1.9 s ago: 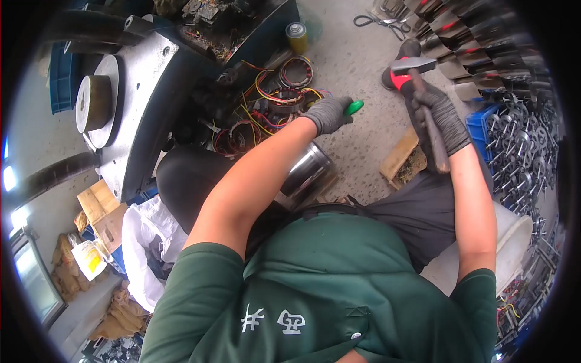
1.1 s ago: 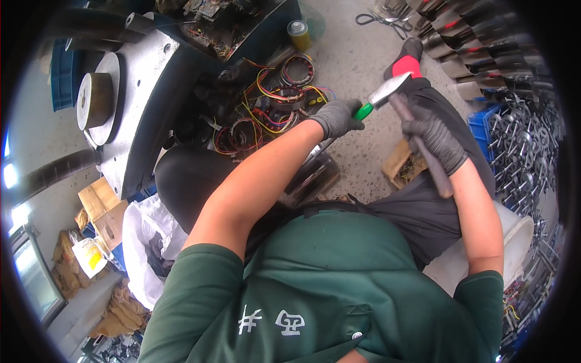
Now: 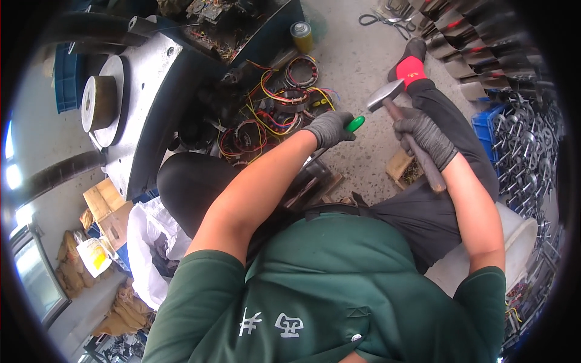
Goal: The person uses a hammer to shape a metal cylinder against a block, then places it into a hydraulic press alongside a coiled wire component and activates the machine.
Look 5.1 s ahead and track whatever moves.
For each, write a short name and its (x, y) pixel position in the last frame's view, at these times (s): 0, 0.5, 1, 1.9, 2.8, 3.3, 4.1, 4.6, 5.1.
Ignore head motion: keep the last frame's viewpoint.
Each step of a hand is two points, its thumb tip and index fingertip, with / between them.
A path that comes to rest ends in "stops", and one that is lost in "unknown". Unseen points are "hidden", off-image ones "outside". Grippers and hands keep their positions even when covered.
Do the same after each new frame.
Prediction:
hammer with wooden handle: (409, 136) (401, 131) (401, 127) (410, 112) (348, 116) (344, 109) (346, 111) (361, 117) (341, 120)
green-handled screwdriver: (344, 132) (323, 117) (254, 99) stops
shiny steel cylinder with inner core: (306, 181) (306, 181) (306, 181) (341, 137) (333, 145) (328, 146) (326, 147) (329, 152) (325, 143)
left hand: (353, 139)/(349, 124) (333, 120)/(329, 105) (304, 133)/(303, 125) (351, 114)/(340, 113) (352, 137)/(344, 127) (350, 144)/(339, 129) (347, 148)/(337, 129) (351, 152)/(349, 142) (344, 148)/(345, 134)
right hand: (396, 125)/(391, 116) (388, 120)/(390, 123) (386, 113)/(387, 118) (397, 100)/(396, 103) (344, 124)/(349, 115) (336, 116)/(343, 109) (343, 118)/(350, 114) (356, 119)/(362, 113) (338, 126)/(343, 117)

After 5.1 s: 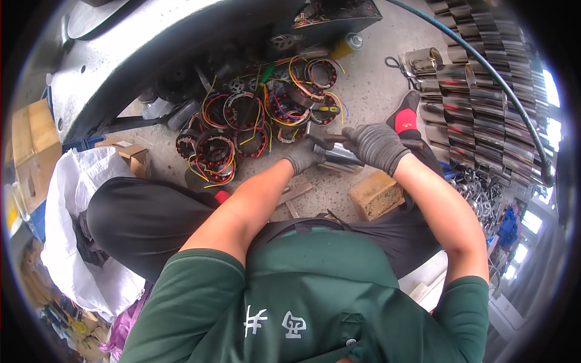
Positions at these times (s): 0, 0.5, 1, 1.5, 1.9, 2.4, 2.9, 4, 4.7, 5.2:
hammer with wooden handle: (352, 140) (354, 139) (345, 131) (355, 137) (350, 132) (355, 139) (358, 136) (371, 145) (379, 114) (379, 114)
left hand: (323, 161)/(327, 148) (325, 165)/(325, 144) (324, 163)/(321, 145) (321, 162)/(322, 146) (320, 164)/(322, 146) (322, 163)/(322, 147) (319, 161)/(319, 145) (318, 163)/(316, 146) (319, 151)/(316, 136) (313, 132)/(301, 126)
right hand: (349, 144)/(353, 137) (344, 143)/(345, 137) (342, 132)/(336, 134) (346, 138)/(339, 137) (344, 135)/(340, 135) (345, 142)/(345, 138) (359, 137)/(359, 131) (367, 147)/(371, 147) (356, 151)/(351, 157) (368, 138)/(349, 132)

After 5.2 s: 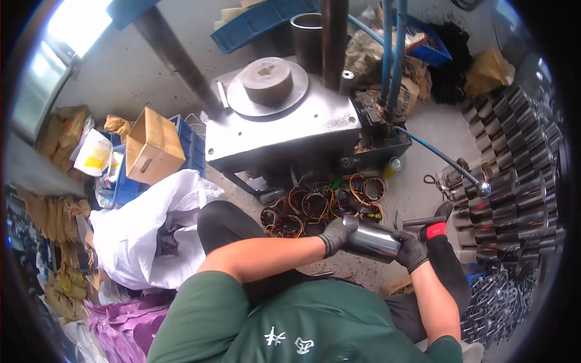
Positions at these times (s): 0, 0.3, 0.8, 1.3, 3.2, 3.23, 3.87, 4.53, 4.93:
shiny steel cylinder with inner core: (371, 241) (308, 168) (327, 110) (319, 112) (256, 142) (264, 138) (316, 114) (315, 124) (302, 128)
left hand: (358, 224)/(351, 222) (273, 152)/(279, 149) (308, 114)/(298, 113) (315, 125)/(302, 118) (217, 103)/(207, 112) (216, 104)/(210, 111) (320, 139)/(310, 128) (299, 144)/(298, 139) (262, 135)/(278, 134)
right hand: (396, 232)/(384, 229) (348, 147)/(339, 148) (351, 70)/(360, 75) (344, 63)/(357, 70) (288, 133)/(281, 137) (294, 125)/(289, 130) (339, 58)/(351, 64) (340, 58)/(350, 59) (330, 60)/(343, 65)

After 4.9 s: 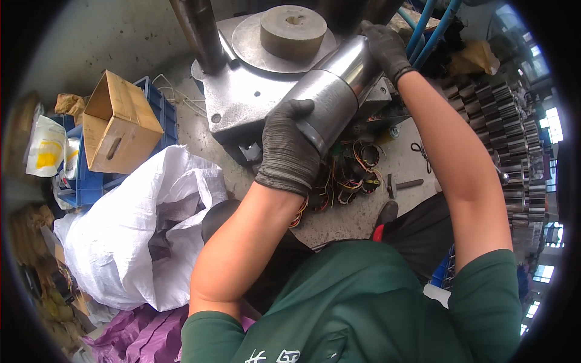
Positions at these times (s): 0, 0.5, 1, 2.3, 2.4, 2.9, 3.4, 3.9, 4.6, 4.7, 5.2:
shiny steel cylinder with inner core: (329, 93) (328, 82) (334, 84) (360, 89) (357, 88) (337, 85) (337, 84) (339, 116) (295, 95) (288, 103) (268, 93)
left hand: (307, 99)/(314, 99) (345, 112)/(325, 93) (344, 118)/(326, 100) (371, 122)/(352, 106) (371, 124)/(351, 109) (305, 85)/(310, 89) (348, 124)/(329, 108) (286, 111)/(293, 113) (229, 64)/(225, 73) (220, 60)/(204, 73) (210, 53)/(198, 55)
right hand: (358, 23)/(364, 30) (367, 35)/(368, 31) (373, 33)/(371, 22) (387, 40)/(387, 39) (388, 40)/(386, 38) (369, 29)/(371, 33) (370, 24)/(374, 29) (403, 69)/(383, 70) (359, 81)/(330, 86) (350, 93)/(318, 95) (296, 152)/(295, 131)

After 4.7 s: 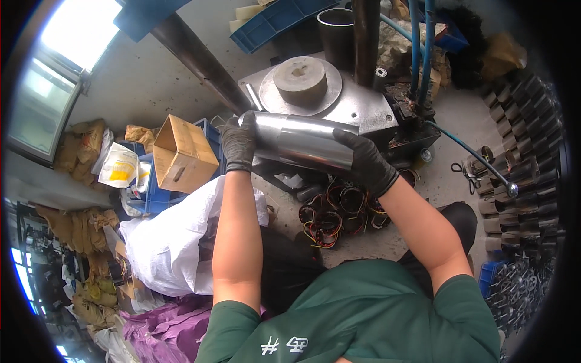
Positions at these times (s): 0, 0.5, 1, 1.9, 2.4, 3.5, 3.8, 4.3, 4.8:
shiny steel cylinder with inner core: (301, 142) (292, 134) (277, 145) (302, 144) (306, 147) (366, 120) (356, 117) (353, 118) (346, 122)
left hand: (250, 112)/(243, 121) (245, 105)/(238, 106) (241, 99)/(235, 104) (259, 88)/(248, 102) (253, 94)/(245, 104) (331, 125)/(338, 124) (338, 127)/(337, 119) (350, 147)/(340, 135) (336, 149)/(325, 136)
right hand: (338, 130)/(321, 134) (307, 180)/(310, 164) (299, 186)/(307, 188) (325, 162)/(311, 154) (329, 169)/(318, 159) (390, 60)/(400, 69) (391, 62)/(399, 73) (389, 60)/(389, 57) (377, 57)/(381, 56)

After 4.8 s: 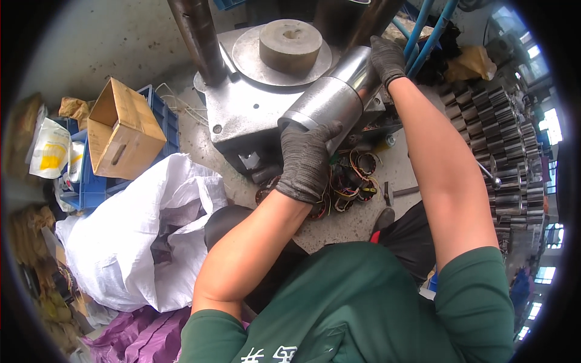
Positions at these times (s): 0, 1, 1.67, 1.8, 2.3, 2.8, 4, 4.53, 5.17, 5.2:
hammer with wooden handle: (401, 192) (401, 192) (401, 192) (401, 192) (401, 192) (396, 191) (367, 242) stops
shiny steel cylinder with inner core: (334, 99) (335, 97) (346, 105) (351, 118) (366, 214) (357, 224) stops
left hand: (338, 127)/(318, 111) (345, 124)/(324, 114) (316, 106)/(326, 103) (308, 110)/(322, 115) (348, 203)/(345, 208) (337, 221)/(331, 224) (344, 220)/(345, 224) (343, 220)/(340, 224) (339, 220)/(336, 224) (338, 221)/(335, 224)
right hand: (372, 40)/(373, 41) (375, 37)/(379, 45) (391, 61)/(390, 64) (398, 80)/(394, 90) (390, 196)/(389, 202) (390, 194)/(390, 191) (362, 246)/(357, 237) (364, 253)/(353, 243) (364, 239)/(352, 235) (366, 238)/(353, 234)

